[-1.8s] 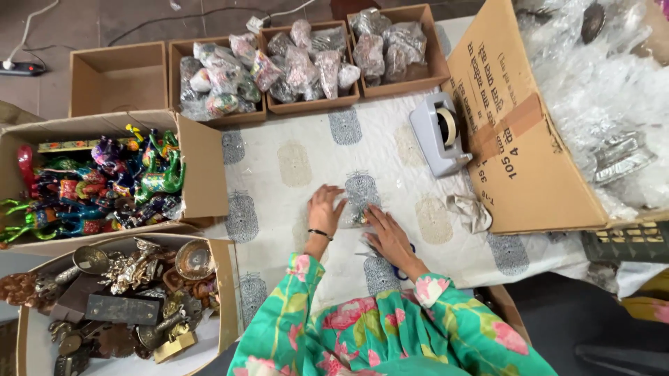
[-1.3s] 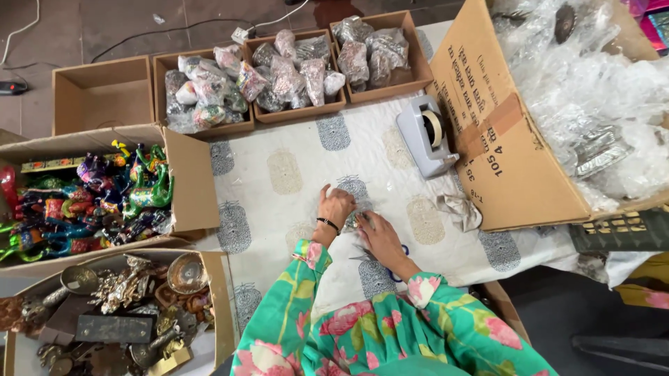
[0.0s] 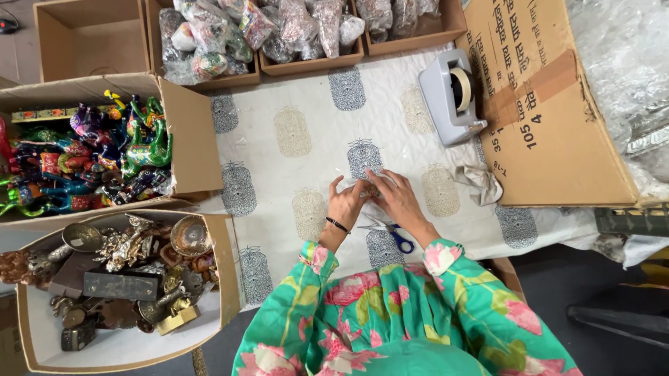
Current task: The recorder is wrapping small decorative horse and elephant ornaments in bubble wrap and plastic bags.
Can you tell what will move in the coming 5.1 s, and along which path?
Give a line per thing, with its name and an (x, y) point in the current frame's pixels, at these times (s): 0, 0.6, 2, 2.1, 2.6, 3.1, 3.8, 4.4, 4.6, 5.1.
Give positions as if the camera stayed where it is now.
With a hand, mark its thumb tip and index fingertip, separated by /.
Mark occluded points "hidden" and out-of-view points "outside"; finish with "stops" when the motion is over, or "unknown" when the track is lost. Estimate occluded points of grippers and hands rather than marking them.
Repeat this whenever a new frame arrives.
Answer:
left hand: (368, 195)/(365, 185) (367, 194)/(363, 182) (326, 198)/(318, 189) (323, 198)/(313, 188) (351, 197)/(342, 177) (365, 202)/(362, 185) stops
right hand: (374, 200)/(368, 170) (374, 198)/(372, 189) (371, 200)/(366, 188) (371, 200)/(366, 189) (373, 200)/(365, 189) (372, 201)/(370, 190) (465, 132)/(472, 125) (469, 119)/(475, 121) stops

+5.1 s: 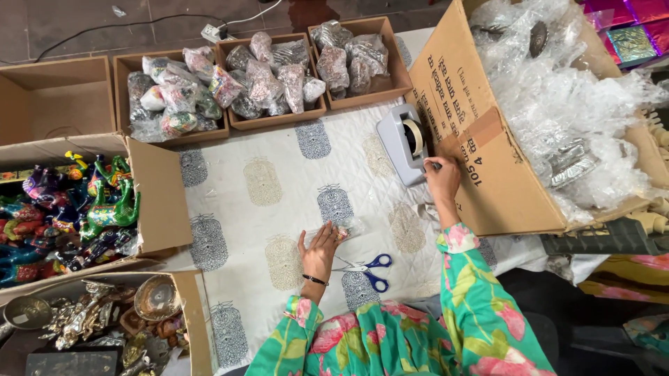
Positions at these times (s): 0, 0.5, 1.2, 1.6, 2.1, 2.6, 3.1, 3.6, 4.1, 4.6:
small colorful ornament in bubble wrap: (344, 230) (343, 231) (341, 232) (341, 233) (340, 232) (340, 232) stops
left hand: (339, 241)/(335, 229) (339, 243)/(335, 229) (337, 243)/(333, 229) (337, 243)/(332, 229) (336, 243)/(332, 230) (334, 242)/(331, 230) (334, 243)/(331, 230) (333, 242)/(318, 221) stops
right hand: (425, 161)/(427, 162) (430, 165)/(431, 157) (432, 175)/(442, 179) (430, 178)/(441, 182) (427, 174)/(439, 177) (429, 189)/(438, 185) (349, 229)/(357, 226) (338, 232)/(346, 231) (334, 229)/(346, 229) (337, 232)/(350, 234)

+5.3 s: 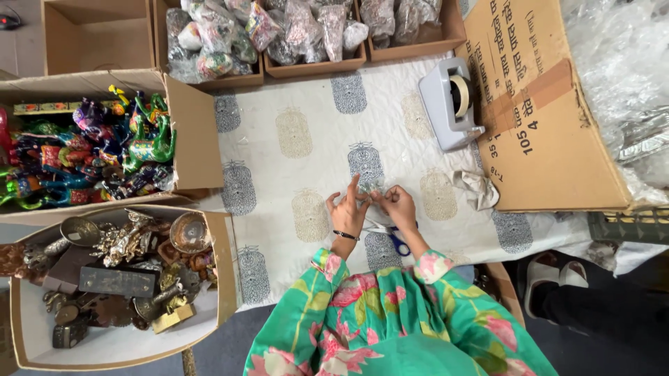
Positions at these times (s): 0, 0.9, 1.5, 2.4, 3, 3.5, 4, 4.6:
blue-handled scissors: (389, 233) (389, 233) (389, 233) (391, 231) (388, 234) (363, 229) (360, 226) (357, 222)
left hand: (369, 201)/(355, 173) (370, 201)/(359, 178) (327, 190)/(321, 184) (337, 201)/(329, 191) stops
right hand: (377, 190)/(390, 200) (382, 197)/(377, 185) (372, 204)/(364, 192) (396, 245)/(402, 229) (397, 251)/(399, 245) (371, 243)/(373, 245) (369, 238)/(371, 240) (362, 233)/(366, 237)

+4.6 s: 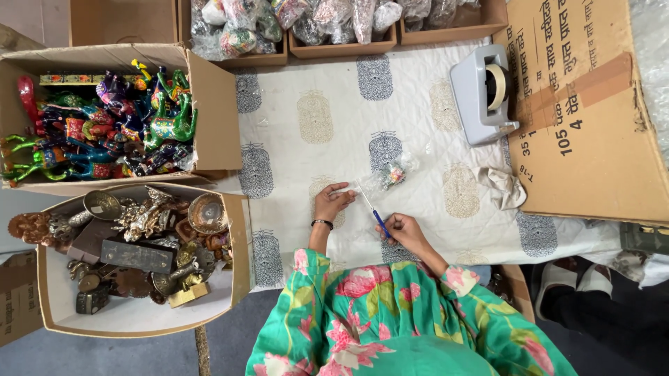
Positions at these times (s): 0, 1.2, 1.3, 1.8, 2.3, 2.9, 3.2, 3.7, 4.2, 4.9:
blue-handled scissors: (376, 215) (464, 220) stops
left hand: (351, 191)/(347, 185) (322, 203)/(319, 188) (299, 189)/(299, 174) (359, 176)/(358, 169) (372, 194)/(372, 186) (384, 201)/(390, 188) (392, 216)/(388, 194) (379, 206)/(392, 196) (390, 199)/(393, 192) (398, 187)/(393, 175)
right hand: (380, 227)/(384, 230) (492, 211)/(490, 204) (487, 210)/(489, 202) (405, 197)/(402, 177) (412, 196)/(403, 180) (403, 202)/(399, 195) (407, 200)/(404, 191) (410, 208)/(402, 189) (407, 210)/(402, 199) (398, 196)/(405, 179)

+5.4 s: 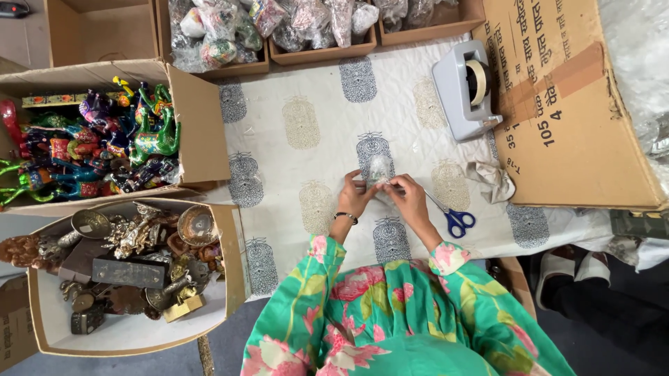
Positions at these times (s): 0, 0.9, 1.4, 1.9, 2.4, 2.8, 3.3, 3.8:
small colorful ornament in bubble wrap: (379, 181) (375, 187) (374, 194) (370, 191) (372, 191) (370, 190) (377, 190) (368, 189)
left hand: (379, 187)/(358, 172) (372, 185)/(371, 184) (368, 186)/(371, 189) (370, 189)/(371, 188) (373, 193)/(372, 194) (372, 195)/(373, 188) (375, 207)/(375, 193) (368, 192)/(368, 182)
right hand: (384, 186)/(389, 184) (384, 189)/(389, 180) (387, 212)/(384, 199) (391, 210)/(380, 203) (375, 201)/(380, 187) (375, 203)/(379, 169) (377, 209)/(365, 181) (378, 195)/(378, 175)

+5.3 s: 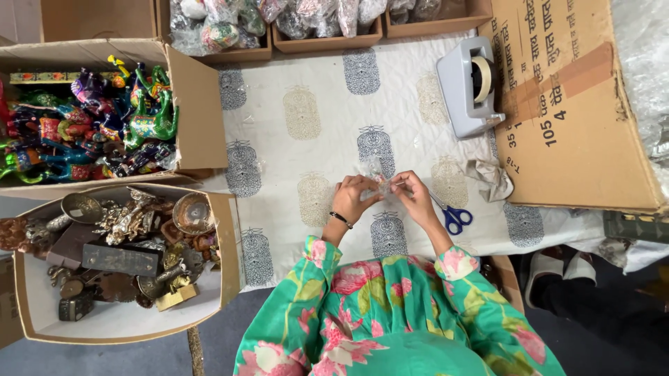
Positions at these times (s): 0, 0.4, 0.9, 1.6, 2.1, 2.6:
left hand: (381, 199)/(375, 190) (381, 195)/(372, 189) (376, 192)/(372, 183) (368, 177)/(369, 170) (371, 174)/(351, 160) (373, 178)/(371, 175)
right hand: (393, 187)/(394, 180) (391, 192)/(391, 184) (379, 196)/(380, 191) (379, 181)/(383, 178) (384, 188)/(387, 186) (386, 192)/(388, 191)

